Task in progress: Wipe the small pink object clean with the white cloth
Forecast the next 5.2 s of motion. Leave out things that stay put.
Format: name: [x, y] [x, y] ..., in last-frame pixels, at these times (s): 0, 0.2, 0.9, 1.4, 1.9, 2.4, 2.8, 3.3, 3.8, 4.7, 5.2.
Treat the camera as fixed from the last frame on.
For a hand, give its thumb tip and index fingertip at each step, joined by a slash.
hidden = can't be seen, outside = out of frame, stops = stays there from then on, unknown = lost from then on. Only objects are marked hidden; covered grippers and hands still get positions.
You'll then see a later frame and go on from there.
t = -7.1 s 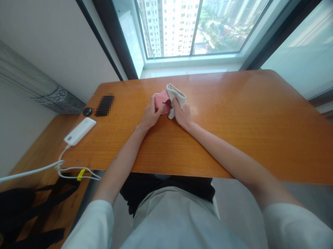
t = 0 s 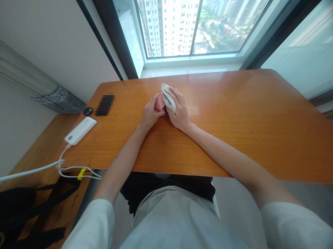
white cloth: [169, 98] [168, 100] [166, 99] [174, 97] [166, 101] [163, 103] [165, 101] [162, 103] [161, 104] [176, 99] [174, 98]
left hand: [167, 107]/[162, 96] [166, 108]/[161, 97] [167, 108]/[161, 98] [165, 109]/[161, 96] [165, 107]/[161, 98] [165, 107]/[161, 101] [166, 108]/[161, 99] [164, 107]/[160, 102] [164, 107]/[160, 103] [165, 108]/[160, 95] [166, 111]/[161, 97]
right hand: [166, 105]/[164, 91] [164, 108]/[161, 93] [163, 108]/[162, 92] [170, 102]/[172, 85] [162, 111]/[160, 94] [159, 114]/[155, 99] [162, 111]/[159, 95] [159, 114]/[155, 100] [158, 116]/[153, 102] [177, 94]/[168, 99] [172, 100]/[167, 91]

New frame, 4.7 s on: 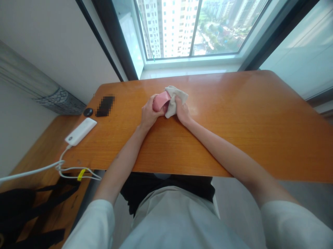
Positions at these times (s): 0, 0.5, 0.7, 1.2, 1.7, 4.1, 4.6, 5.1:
white cloth: [175, 100] [173, 99] [170, 99] [165, 102] [178, 99] [172, 98] [159, 104] [182, 99]
left hand: [164, 109]/[160, 96] [166, 111]/[160, 98] [168, 113]/[161, 98] [165, 110]/[162, 101] [168, 111]/[161, 106] [165, 110]/[160, 104] [164, 109]/[161, 107] [166, 111]/[160, 104]
right hand: [176, 95]/[168, 100] [171, 101]/[167, 92] [167, 106]/[168, 90] [160, 112]/[157, 98] [180, 94]/[172, 100] [173, 96]/[166, 94] [157, 116]/[150, 105] [188, 91]/[184, 91]

